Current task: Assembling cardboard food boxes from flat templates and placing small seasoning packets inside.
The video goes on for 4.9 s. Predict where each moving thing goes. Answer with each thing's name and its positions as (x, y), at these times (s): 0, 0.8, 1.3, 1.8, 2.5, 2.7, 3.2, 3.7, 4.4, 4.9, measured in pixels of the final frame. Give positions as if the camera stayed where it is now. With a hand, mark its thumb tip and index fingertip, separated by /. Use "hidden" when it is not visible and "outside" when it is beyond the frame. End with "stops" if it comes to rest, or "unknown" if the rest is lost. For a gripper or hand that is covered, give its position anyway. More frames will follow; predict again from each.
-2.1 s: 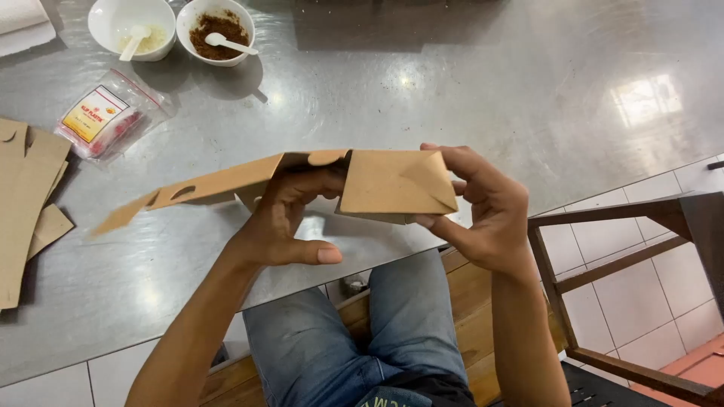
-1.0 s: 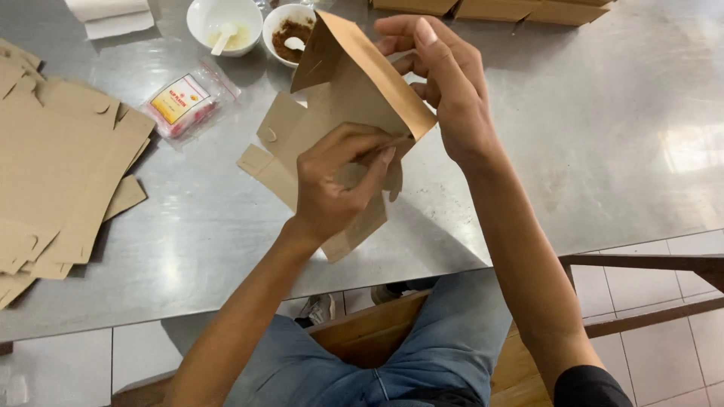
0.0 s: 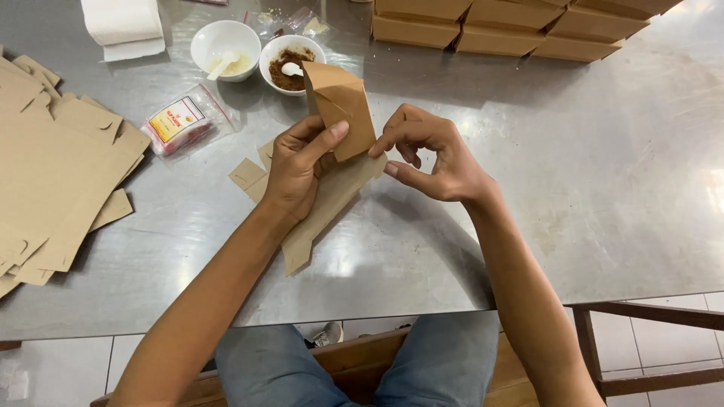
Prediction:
brown cardboard food box: (337, 153) (341, 147) (343, 147) (332, 141) (341, 151) (352, 157) (412, 171) (396, 114) (338, 141) (342, 133)
left hand: (348, 123)/(346, 118) (363, 137)/(357, 131) (369, 138)/(357, 129) (366, 138)/(351, 119) (382, 170)/(374, 157) (390, 202)/(398, 187) (394, 245)/(411, 247) (335, 159)/(358, 153) (317, 154)/(334, 125) (350, 133)/(323, 113)
right hand: (385, 163)/(372, 154) (378, 138)/(388, 146) (376, 133)/(383, 139) (372, 132)/(380, 108) (409, 91)/(379, 105) (411, 92)/(381, 110) (437, 101)/(423, 112) (460, 80)/(479, 62) (389, 144)/(384, 138) (383, 137)/(397, 121)

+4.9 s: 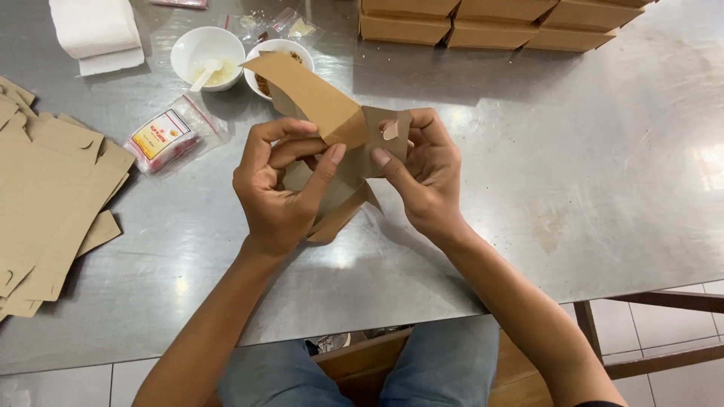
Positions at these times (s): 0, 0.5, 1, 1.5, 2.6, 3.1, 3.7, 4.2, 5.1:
brown cardboard food box: (334, 147) (320, 139) (310, 141) (302, 146) (296, 151) (293, 144) (297, 137) (294, 128) (392, 121)
left hand: (343, 148)/(313, 129) (352, 154)/(346, 146) (349, 152)/(343, 144) (359, 153)/(352, 146) (360, 157)/(355, 154) (350, 153)/(339, 148) (353, 151)/(323, 158) (353, 152)/(311, 163) (315, 126)/(306, 105)
right hand: (377, 148)/(391, 132) (376, 142)/(388, 131) (377, 141)/(374, 140) (373, 141)/(368, 143) (361, 151)/(353, 140) (352, 157)/(353, 146) (343, 169)/(364, 116) (343, 172)/(369, 112) (450, 106)/(453, 54)

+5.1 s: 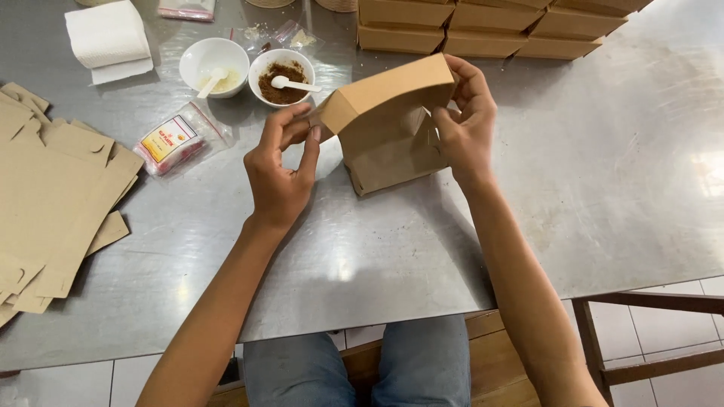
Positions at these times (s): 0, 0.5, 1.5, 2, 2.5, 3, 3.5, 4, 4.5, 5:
brown cardboard food box: (387, 124) (389, 122) (396, 125) (403, 134) (402, 135) (398, 129) (392, 124) (398, 130) (395, 130) (398, 138)
left hand: (315, 129)/(307, 110) (320, 130)/(324, 120) (346, 144)/(345, 136) (339, 139)/(339, 136) (339, 140)/(338, 138) (344, 142)/(344, 141) (351, 146)/(345, 143) (347, 144)/(342, 138) (352, 149)/(334, 137) (339, 157)/(348, 142)
right hand: (442, 110)/(444, 63) (353, 152)/(355, 145) (360, 145)/(363, 146) (346, 153)/(349, 158) (346, 150)/(349, 158) (353, 147)/(357, 150) (358, 146)/(358, 143) (354, 148)/(357, 145) (358, 150)/(357, 148) (358, 155)/(357, 154)

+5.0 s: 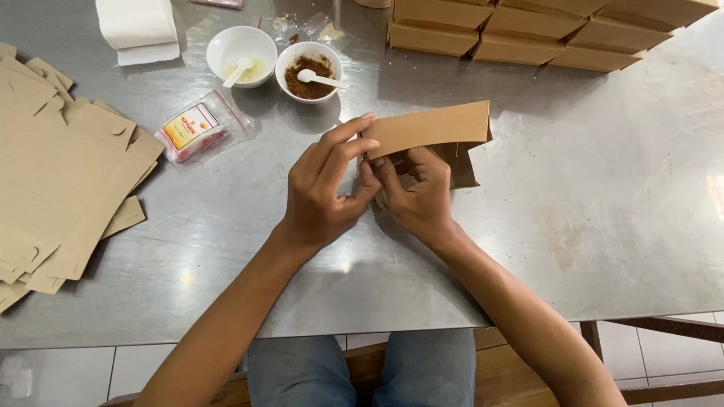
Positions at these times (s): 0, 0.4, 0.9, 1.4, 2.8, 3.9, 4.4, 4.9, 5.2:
brown cardboard food box: (428, 144) (424, 137) (405, 145) (378, 157) (407, 120) (363, 139) (360, 141) (363, 144) (361, 135)
left hand: (365, 160)/(377, 145) (374, 162)/(363, 123) (334, 127)/(327, 105) (317, 114)/(313, 108) (396, 185)/(378, 148) (384, 156)/(365, 118) (378, 152)/(366, 121) (386, 160)/(362, 116) (387, 162)/(364, 117)
right hand: (383, 158)/(381, 157) (386, 155)/(383, 153) (349, 194)/(338, 186) (340, 227)/(327, 228) (442, 106)/(449, 111) (405, 146)/(408, 151) (405, 142)/(412, 144) (418, 133)/(417, 158) (432, 123)/(426, 145)

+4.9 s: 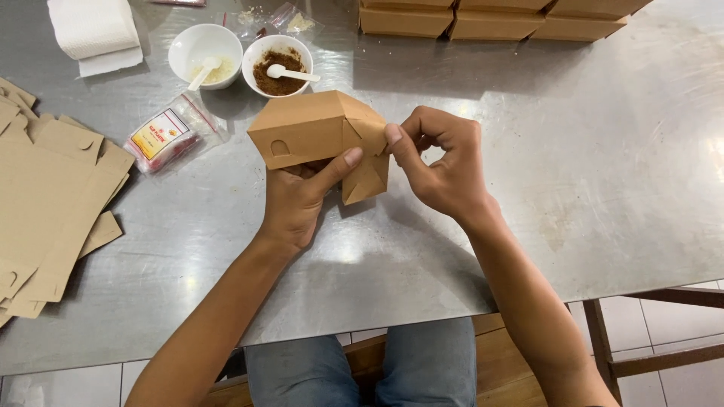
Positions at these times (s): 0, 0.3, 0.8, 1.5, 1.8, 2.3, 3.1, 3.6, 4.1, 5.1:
brown cardboard food box: (330, 140) (329, 131) (329, 131) (343, 117) (388, 82) (381, 76) (414, 108) (398, 153) (392, 169) (392, 169)
small clear packet of brown seasoning: (275, 20) (275, 20) (275, 20) (275, 20) (275, 20) (275, 20) (275, 20) (275, 20) (275, 20) (337, 27)
left hand: (361, 154)/(334, 110) (362, 156)/(334, 111) (373, 165)/(352, 138) (386, 185)/(345, 141) (390, 212)/(259, 83) (380, 185)/(263, 90) (398, 197)/(359, 161) (375, 184)/(366, 155) (372, 187)/(352, 116) (362, 183)/(342, 108)
right hand: (390, 124)/(392, 150) (404, 112)/(401, 135) (392, 124)/(396, 104) (374, 153)/(400, 98) (441, 98)/(499, 32) (449, 92)/(492, 26) (496, 54)/(490, 62) (444, 87)/(445, 111) (377, 37)/(366, 30) unknown

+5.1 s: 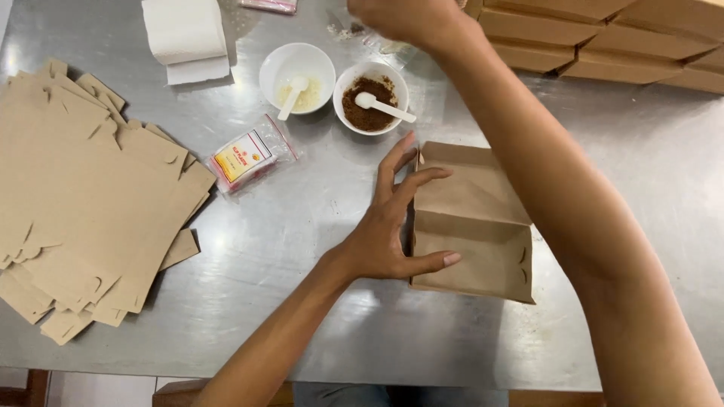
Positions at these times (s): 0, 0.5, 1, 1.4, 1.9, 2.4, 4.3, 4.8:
small clear packet of brown seasoning: (444, 69) (486, 81) (501, 161) (455, 286) (453, 278) (443, 274) (431, 275) (431, 275)
left hand: (458, 259)/(450, 176) (463, 270)/(459, 193) (467, 297)/(464, 190) (457, 349)/(476, 197) (463, 344)/(477, 195) (462, 338)/(475, 193) (460, 339)/(464, 191) (459, 338)/(466, 191)

